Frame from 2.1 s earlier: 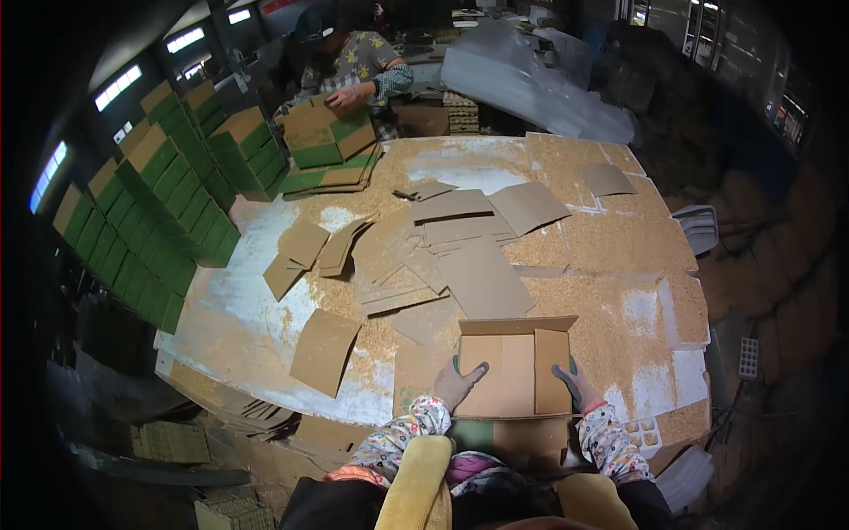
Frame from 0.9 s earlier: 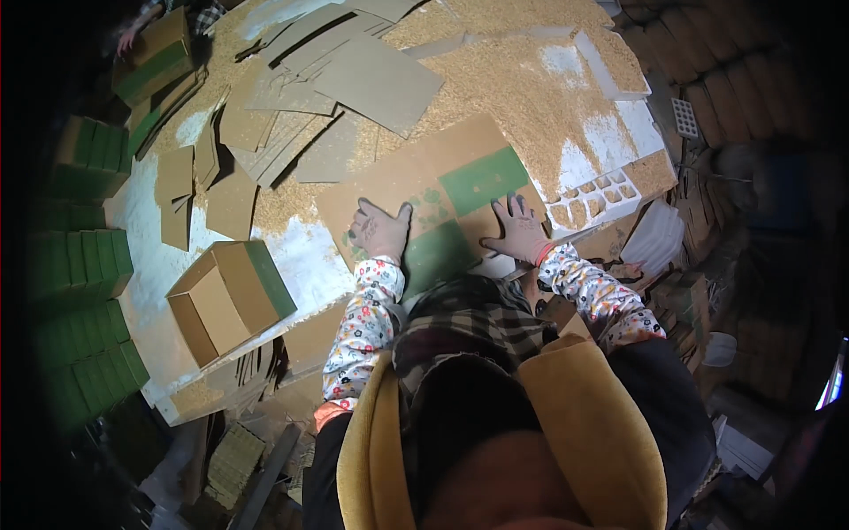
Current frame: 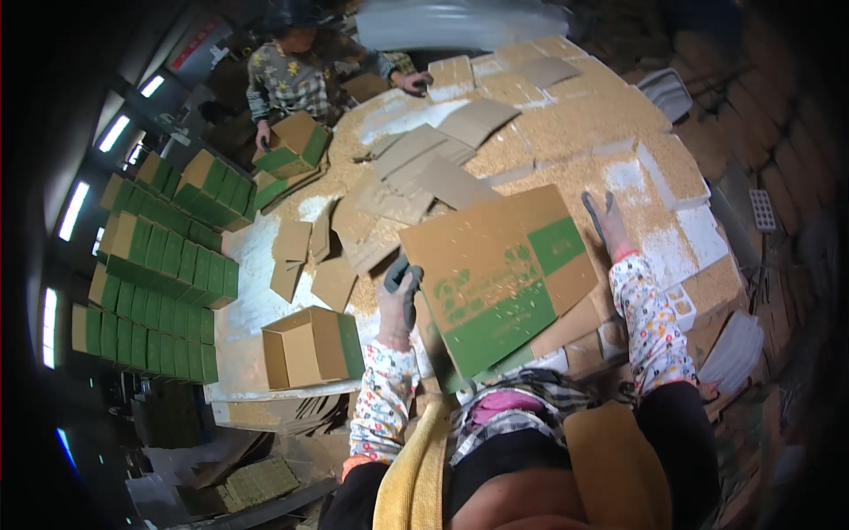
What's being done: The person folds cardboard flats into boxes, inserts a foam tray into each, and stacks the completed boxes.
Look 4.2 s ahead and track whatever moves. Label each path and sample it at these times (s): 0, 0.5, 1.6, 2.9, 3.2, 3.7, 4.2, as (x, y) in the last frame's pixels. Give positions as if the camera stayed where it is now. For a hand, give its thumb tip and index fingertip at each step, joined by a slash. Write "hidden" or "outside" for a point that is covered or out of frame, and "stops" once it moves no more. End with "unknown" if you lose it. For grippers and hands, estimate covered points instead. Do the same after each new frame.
green and brown cardboard box: (497, 276) (477, 267) (525, 268) (491, 295) (513, 317) (517, 288) (542, 269)
white foam tray with husks: hidden hidden hidden (613, 192) (522, 249) (520, 282) (538, 268)
plain cardboard sheet: hidden hidden hidden hidden (377, 247) (377, 241) (450, 277)
left hand: (418, 270)/(416, 256) (380, 246)/(385, 257) (472, 332)/(463, 291) (423, 273)/(421, 266) (449, 222)/(463, 223) (372, 265)/(370, 265) (527, 311)/(523, 298)
right hand: (587, 198)/(611, 193) (580, 214)/(591, 200) (602, 224)/(579, 214) (660, 231)/(650, 219) (599, 247)/(586, 225) (573, 275)/(582, 255) (551, 243)/(556, 214)

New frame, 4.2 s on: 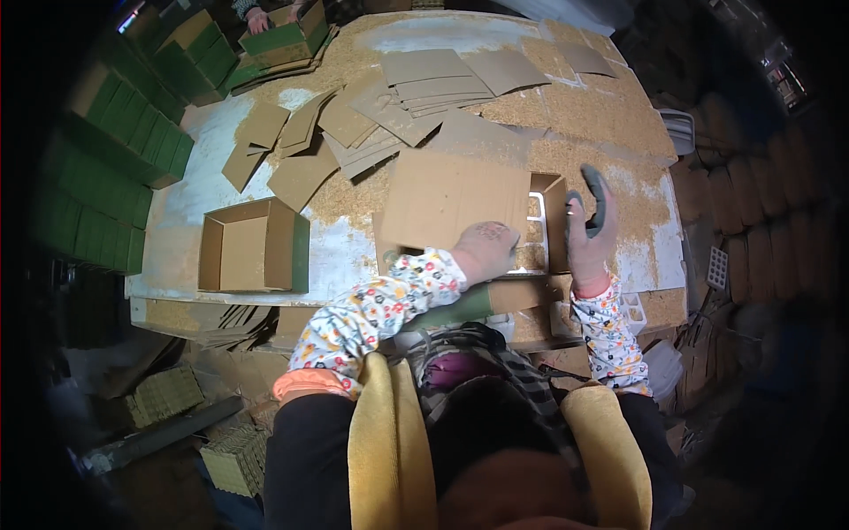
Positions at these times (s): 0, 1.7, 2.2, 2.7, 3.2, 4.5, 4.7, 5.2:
green and brown cardboard box: (537, 225) (339, 222) (230, 246) stops
green and brown cardboard box: (478, 298) (478, 298) (478, 298) (461, 256) (455, 198) (459, 254) (445, 262) (449, 259)
white foam tray with husks: hidden hidden hidden hidden hidden (599, 123) (599, 123) (577, 137)
plain cardboard sheet: (455, 201) (297, 225) (214, 246) stops
left hand: (511, 261)/(510, 247) (206, 289)/(214, 276) (333, 307)/(320, 298) (392, 233)/(377, 223) (378, 163)/(372, 167) (408, 222)/(384, 197) (400, 225)/(391, 196) (399, 226)/(391, 196)
right hand: (574, 202)/(587, 177) (433, 212)/(414, 215) (358, 255)/(372, 232) (541, 245)/(561, 234) (567, 189)/(589, 186) (513, 242)/(537, 221) (545, 176)/(542, 182) (568, 171)/(565, 184)

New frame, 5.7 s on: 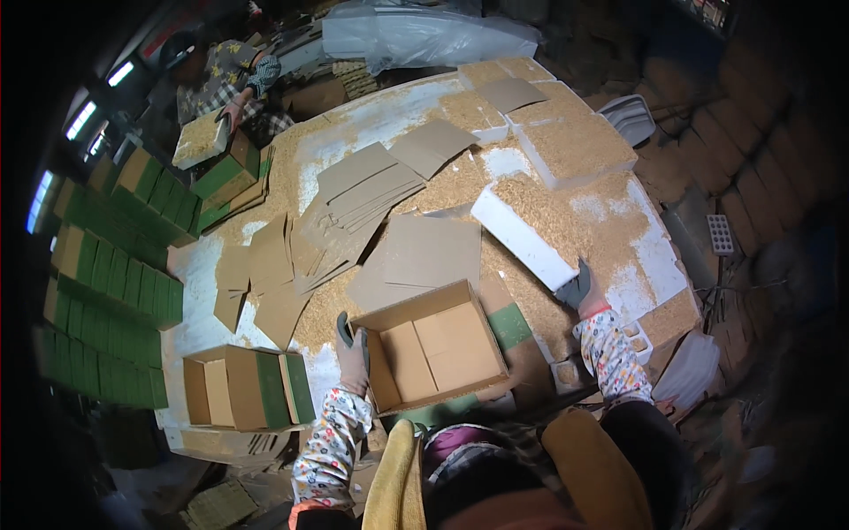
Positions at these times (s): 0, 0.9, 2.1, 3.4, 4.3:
green and brown cardboard box: (427, 347) (481, 331) (466, 316) (218, 357) (212, 362)
green and brown cardboard box: (511, 329) (511, 329) (511, 329) (511, 329) (448, 317)
white foam tray with husks: (537, 228) (482, 327) hidden hidden hidden
plain cardboard sheet: (378, 281) (392, 278) (460, 325) (202, 364) (190, 368)
left hand: (365, 329)/(352, 313) (384, 275)/(376, 269) (451, 346)/(444, 311) (222, 398)/(228, 388) (361, 321)/(353, 304)
right hand: (575, 256)/(556, 254) (538, 319)/(547, 305) (481, 328)/(478, 298) (248, 336)/(273, 320) (540, 252)/(553, 246)

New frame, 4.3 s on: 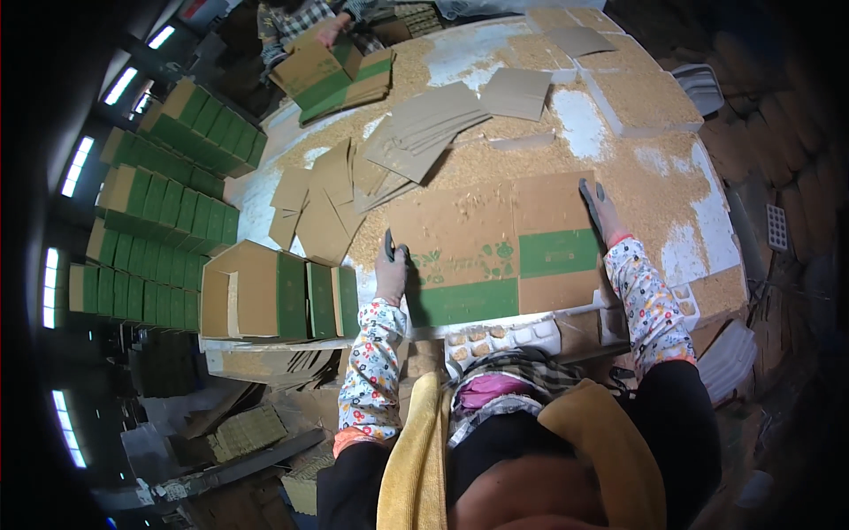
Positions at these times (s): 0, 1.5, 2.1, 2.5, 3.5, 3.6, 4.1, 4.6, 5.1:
green and brown cardboard box: (494, 249) (509, 259) (521, 258) (485, 289) (458, 307) (449, 304) (500, 238) (550, 274) (513, 251)
white foam tray with husks: (630, 101) (630, 101) (630, 101) (630, 101) (632, 94) (610, 105) (529, 180) (524, 268) (481, 254)
left hand: (407, 248)/(399, 233) (452, 278)/(441, 255) (430, 297)/(425, 274) (420, 254)/(417, 227) (413, 278)/(408, 252) (407, 278)/(400, 251) (433, 177)/(447, 178) (379, 212)/(357, 205) (394, 209)/(387, 195)
right hand: (585, 187)/(599, 185) (546, 228)/(551, 220) (560, 220)/(558, 222) (592, 170)/(595, 161) (639, 120)/(649, 113) (624, 132)/(627, 123) (615, 198)/(600, 175) (561, 267)/(570, 248) (506, 222)/(520, 200)

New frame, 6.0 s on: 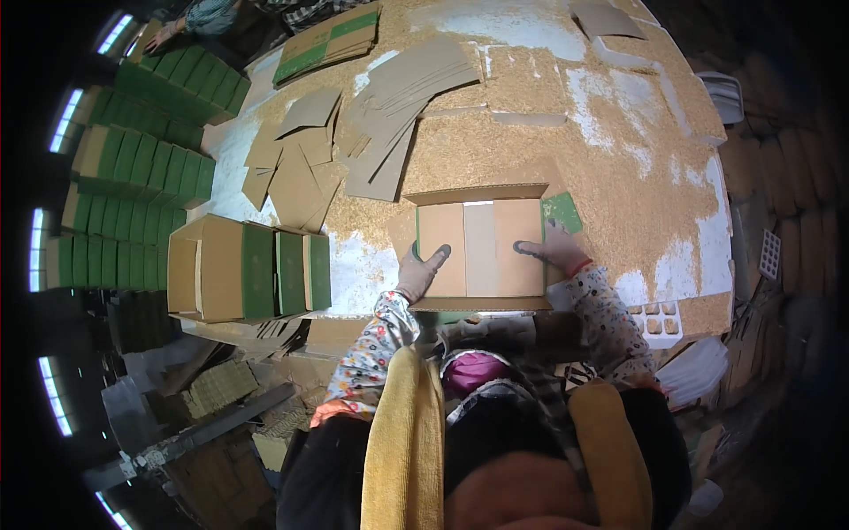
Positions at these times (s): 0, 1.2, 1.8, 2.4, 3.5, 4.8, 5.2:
green and brown cardboard box: (480, 249) (187, 258) stops
green and brown cardboard box: (557, 215) (466, 251) (509, 223) (484, 262) (475, 267) (429, 248) (449, 256)
plain cardboard sheet: (479, 249) (168, 268) stops
left hand: (446, 251)/(433, 243) (302, 309)/(310, 298) (407, 231)/(406, 216) (478, 320)/(472, 296) (458, 254)/(400, 214) (372, 247)/(372, 220) (391, 233)/(392, 214)
right hand: (526, 246)/(549, 222) (439, 280)/(466, 243) (626, 192)/(644, 182) (516, 222)/(567, 190) (522, 330)/(532, 273) (700, 125)/(709, 148) (687, 151)/(696, 143)

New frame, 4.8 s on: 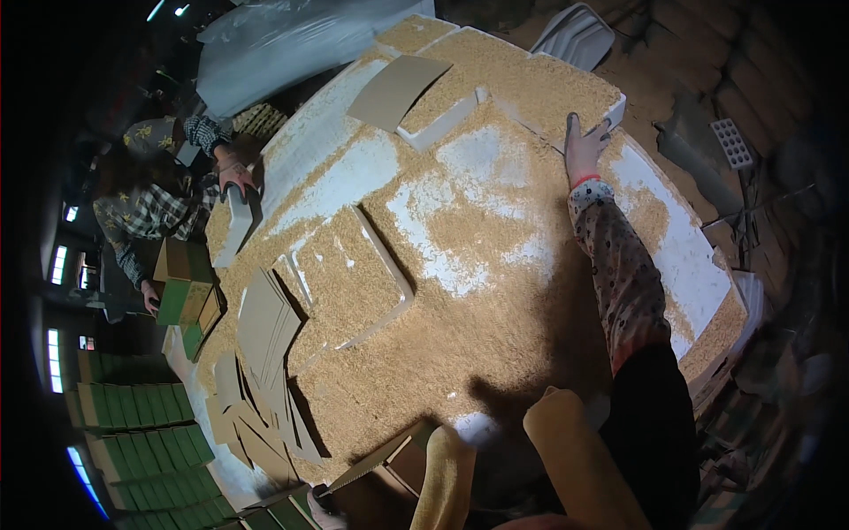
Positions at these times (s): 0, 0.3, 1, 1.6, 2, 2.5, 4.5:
green and brown cardboard box: (385, 477) (401, 485) (375, 479) (410, 506) (410, 467) (389, 507) outside
white foam tray with husks: (560, 99) (524, 159) (377, 493) (431, 511) hidden hidden hidden
plain cardboard sheet: (305, 424) (305, 424) (305, 424) (371, 473) (416, 460) (376, 482) hidden
left hand: (340, 503)/(325, 485) (343, 493)/(332, 480) (312, 445)/(337, 423) (409, 507)/(407, 501) (367, 476)/(364, 466) (335, 521)/(340, 507) outside
right hand: (576, 118)/(606, 131) (579, 196)/(585, 164) (453, 477)/(452, 437) (393, 503)/(379, 479) (469, 431)/(464, 402) (446, 477)/(436, 457) outside

